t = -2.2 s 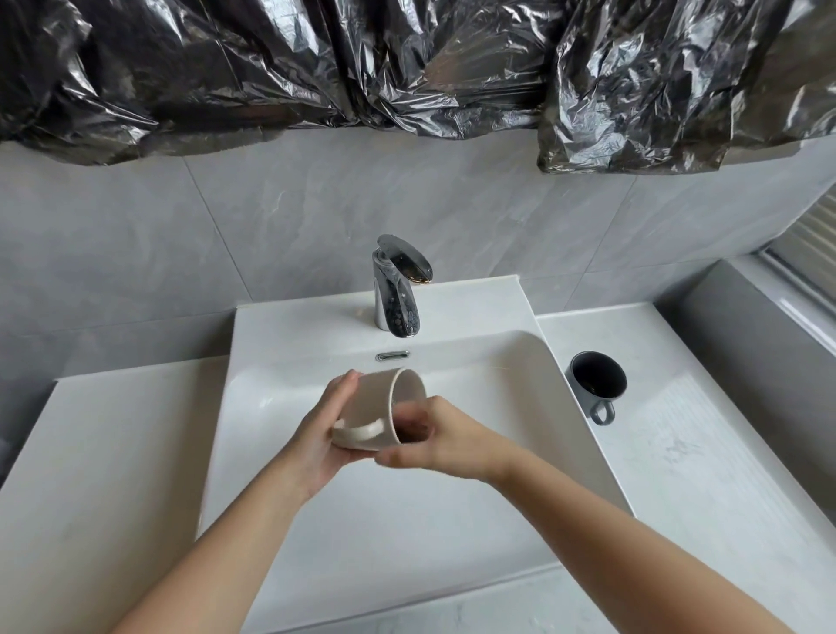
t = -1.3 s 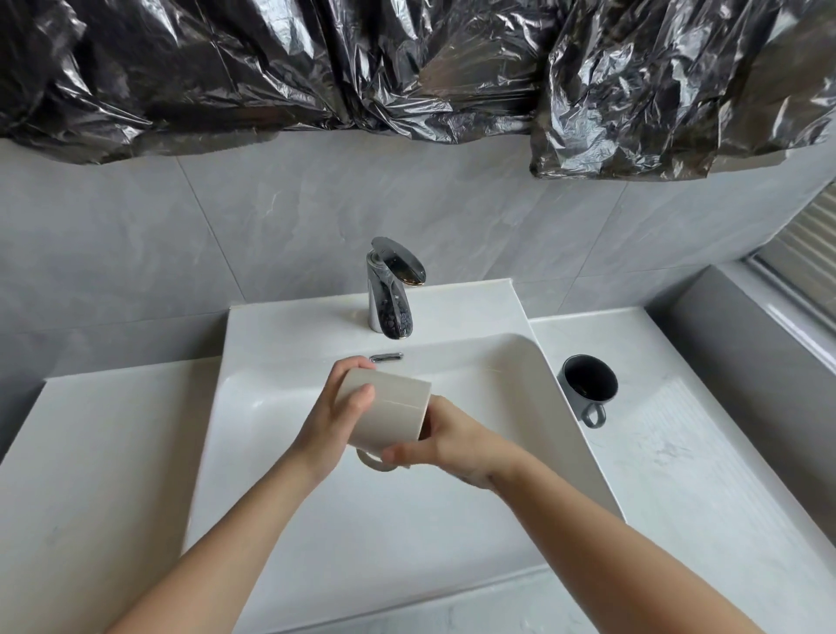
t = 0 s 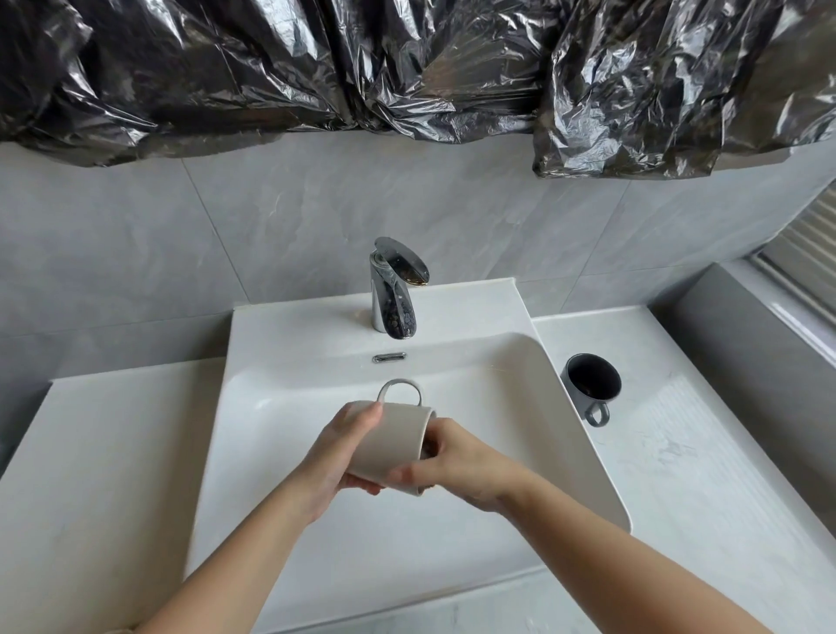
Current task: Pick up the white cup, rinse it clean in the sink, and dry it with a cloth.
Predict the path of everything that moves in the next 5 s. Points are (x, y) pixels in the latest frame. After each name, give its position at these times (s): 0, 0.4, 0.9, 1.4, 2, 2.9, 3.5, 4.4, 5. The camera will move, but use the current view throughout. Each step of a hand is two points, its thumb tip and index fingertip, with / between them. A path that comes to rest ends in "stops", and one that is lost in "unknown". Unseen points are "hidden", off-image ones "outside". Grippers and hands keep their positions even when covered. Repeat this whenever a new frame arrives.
white cup: (389, 446) (381, 422) (388, 422) (391, 422) (387, 424) (393, 437) (401, 444) (395, 442) (385, 460)
grey cloth: hidden (414, 435) hidden hidden hidden hidden hidden (441, 386) (399, 412)
left hand: (387, 405)/(393, 413) (374, 382)/(401, 418) (371, 380)/(407, 416) (379, 373)/(407, 400) (379, 386)/(412, 415) (385, 430)/(380, 393) (357, 380)/(375, 389) (366, 417)/(359, 434) (370, 428)/(379, 429)
right hand: (390, 473)/(375, 449) (390, 463)/(377, 439) (390, 449)/(376, 428) (397, 448)/(385, 428) (392, 450)/(383, 439) (395, 435)/(377, 420) (398, 456)/(388, 441) (449, 418)/(437, 378) (403, 446)/(401, 401)

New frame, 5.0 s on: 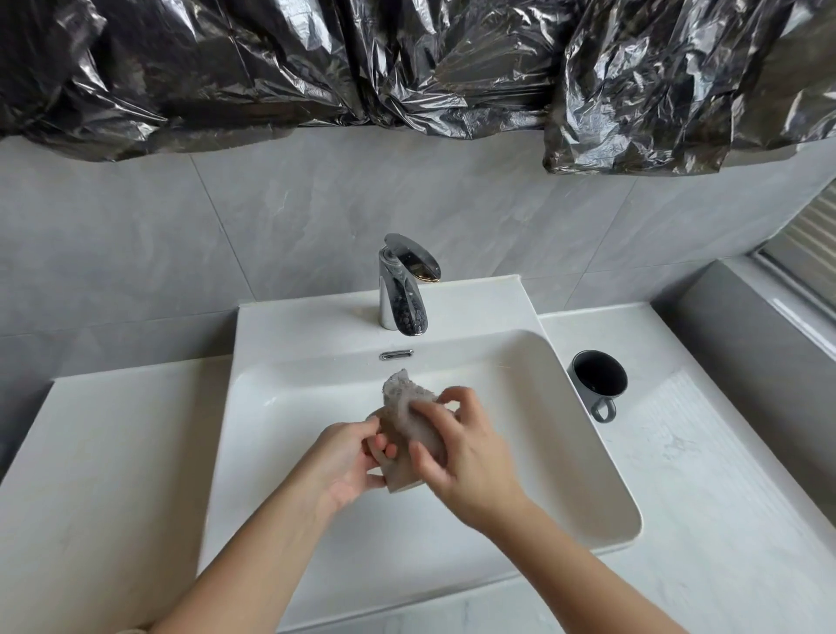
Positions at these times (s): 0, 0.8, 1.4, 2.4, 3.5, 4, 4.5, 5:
white cup: (397, 457) (397, 457) (398, 411) (396, 392) (398, 398) (385, 408) (387, 400) (395, 418)
grey cloth: (411, 409) (420, 463) (413, 448) (409, 453) (411, 460) (407, 465) (411, 463) (428, 483)
left hand: (382, 425)/(391, 427) (382, 415)/(394, 418) (385, 393)/(398, 397) (345, 349)/(363, 371) (372, 348)/(402, 375) (364, 355)/(384, 376) (378, 359)/(404, 380) (386, 375)/(402, 395)
right hand: (417, 443)/(413, 398) (416, 424)/(399, 380) (423, 403)/(431, 357) (435, 381)/(441, 336) (438, 387)/(429, 358) (423, 401)/(418, 365) (434, 416)/(423, 373) (448, 403)/(452, 430)

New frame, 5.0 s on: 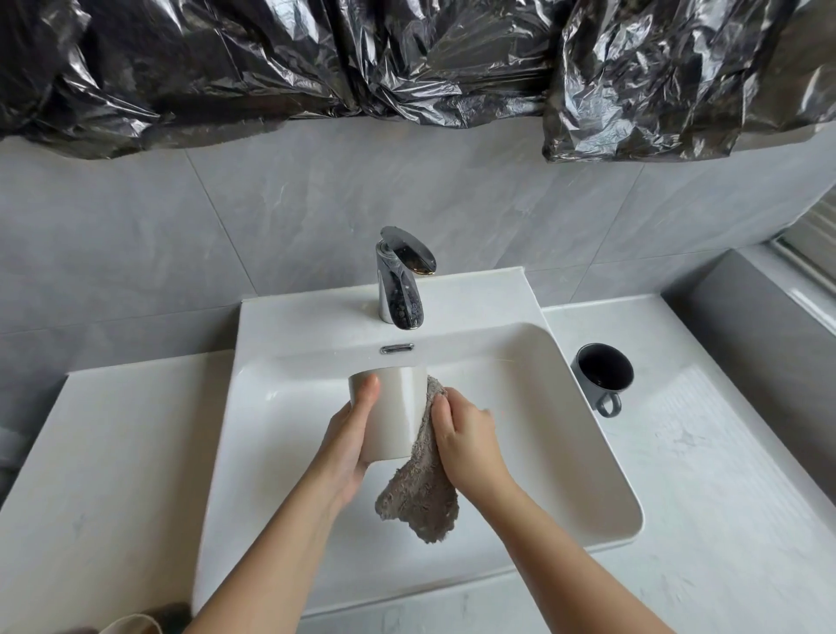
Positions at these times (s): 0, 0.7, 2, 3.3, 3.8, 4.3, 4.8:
white cup: (391, 412) (389, 430) (404, 411) (418, 404) (407, 396) (372, 392) (395, 384)
grey cloth: (423, 477) (440, 450) (422, 479) (394, 379) (367, 418) (383, 462) (396, 466)
left hand: (380, 369)/(400, 389) (385, 397)/(395, 389) (378, 368)/(420, 381) (401, 376)/(390, 344) (341, 362)/(343, 347) (322, 377)/(376, 386) (349, 368)/(386, 386)
right hand: (445, 397)/(448, 424) (434, 385)/(418, 406) (466, 369)/(437, 378) (440, 367)/(434, 403) (450, 362)/(452, 402) (411, 383)/(422, 411) (416, 398)/(426, 417)

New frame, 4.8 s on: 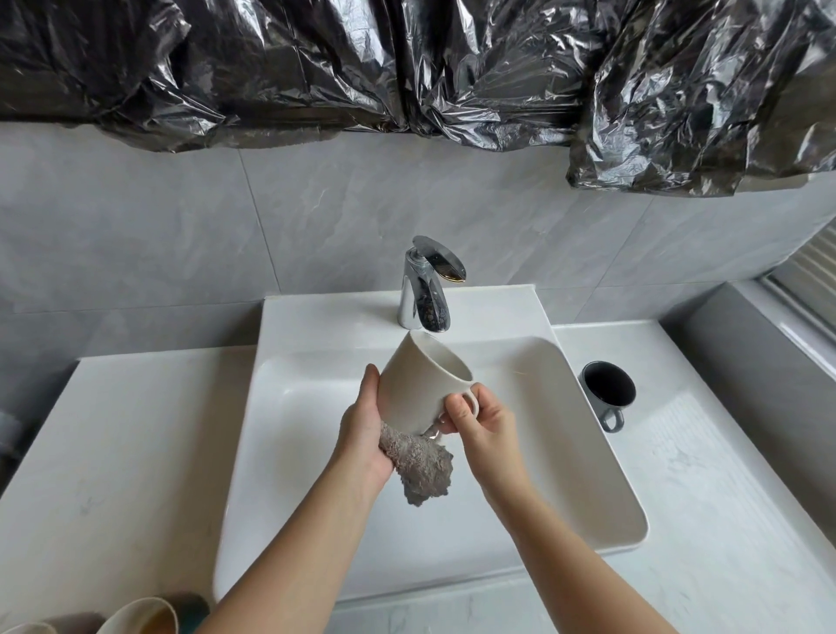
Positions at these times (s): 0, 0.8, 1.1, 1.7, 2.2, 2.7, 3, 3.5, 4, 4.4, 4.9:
white cup: (422, 383) (456, 395) (470, 391) (471, 394) (508, 363) (577, 379) (671, 379) (689, 446) (666, 443) stops
grey cloth: (417, 463) (416, 391) (422, 422) (428, 401) (466, 458) (508, 448) (525, 438) (524, 437) (526, 438) (535, 445) (427, 444)
left hand: (377, 365)/(410, 386) (410, 399)/(404, 356) (419, 415)/(429, 396) (417, 387)/(433, 362) (451, 414)/(474, 382) (494, 406)/(516, 375) (511, 399)/(540, 371) (514, 403)/(539, 373) (515, 406)/(536, 375) (522, 408)/(547, 381) (416, 398)/(426, 369)
right hand: (442, 397)/(449, 416) (474, 402)/(462, 419) (489, 404)/(482, 406) (488, 405)/(477, 405) (536, 383)/(520, 390) (615, 397)/(606, 427) (699, 411)/(680, 423) (702, 472)/(685, 477) (675, 469)/(659, 475) (671, 474)/(655, 487) (517, 441)/(515, 418)

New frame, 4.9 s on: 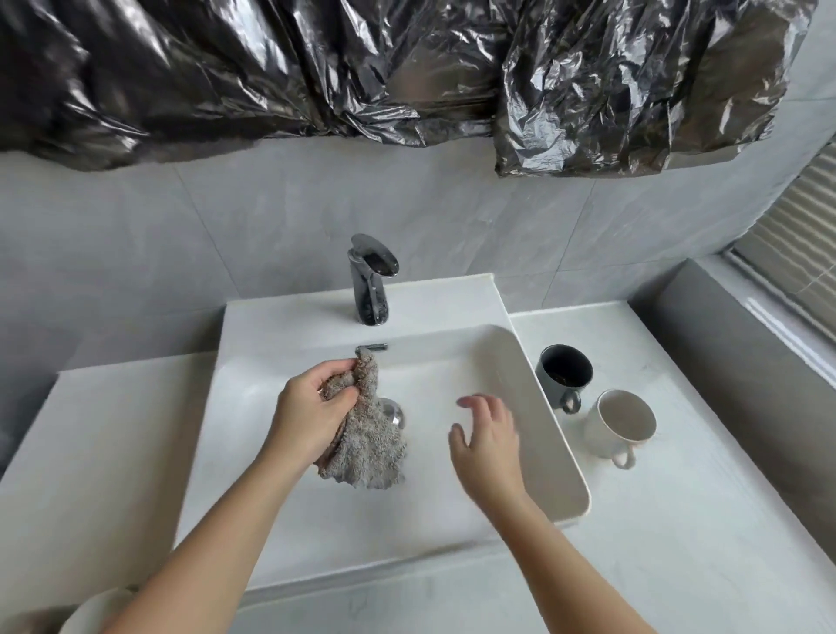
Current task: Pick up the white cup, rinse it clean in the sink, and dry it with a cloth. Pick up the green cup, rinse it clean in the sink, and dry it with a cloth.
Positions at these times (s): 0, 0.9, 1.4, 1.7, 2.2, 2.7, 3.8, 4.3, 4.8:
grey cloth: (364, 434) (156, 507) (140, 504) stops
green cup: (102, 614) (102, 614) (102, 614) outside (78, 591) (285, 450) (364, 381) (356, 396) (378, 381)
left hand: (353, 390)/(360, 362) (103, 496)/(70, 504) (155, 556)/(138, 519) outside/(126, 567) (109, 597)/(91, 511) (297, 453)/(264, 409) (367, 398)/(353, 344) (363, 371)/(363, 386) (373, 293)/(364, 260)
right hand: (460, 426)/(461, 405) (281, 520)/(291, 511) (274, 522)/(288, 506) (280, 522)/(291, 511) (276, 520)/(288, 499) (322, 426)/(286, 442) (412, 388)/(402, 368) (387, 411)/(402, 411) (412, 375)/(419, 398)

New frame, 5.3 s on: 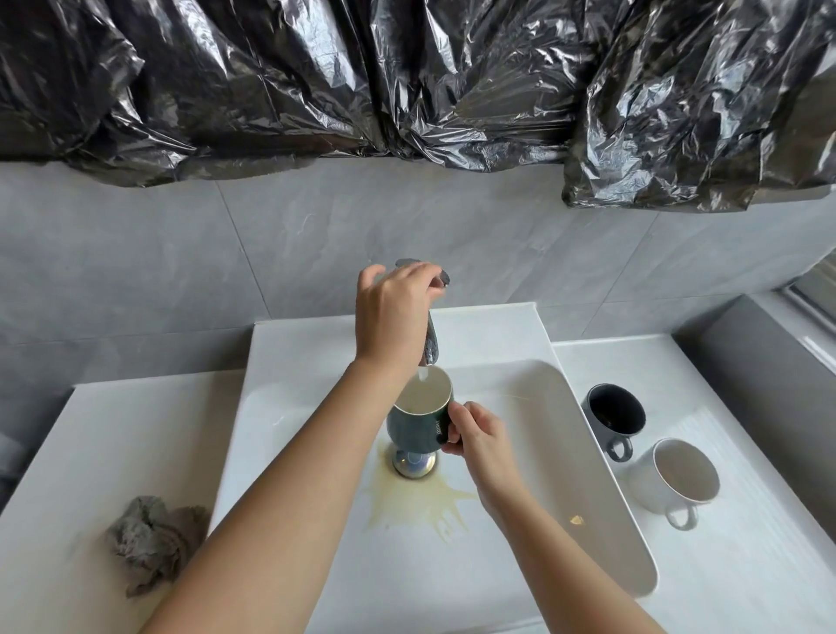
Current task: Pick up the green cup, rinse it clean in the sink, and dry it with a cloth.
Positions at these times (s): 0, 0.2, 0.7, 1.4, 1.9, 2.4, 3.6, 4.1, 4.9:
green cup: (421, 409) (419, 408) (423, 417) (428, 411) (430, 409) (427, 415) (426, 429) (423, 436) (424, 444)
left hand: (433, 289)/(435, 284) (429, 277)/(431, 275) (408, 453)/(421, 440) (432, 464)/(429, 448) (416, 458)/(416, 450) (406, 457)/(421, 444) (403, 488)/(423, 454) (405, 477)/(419, 448) (393, 476)/(417, 462)
right hand: (450, 409)/(453, 429) (448, 409)/(444, 431) (444, 421)/(463, 445) (437, 413)/(453, 400) (438, 422)/(447, 392) (435, 425)/(443, 391) (434, 423)/(437, 390) (428, 427)/(429, 408) (432, 434)/(443, 402)

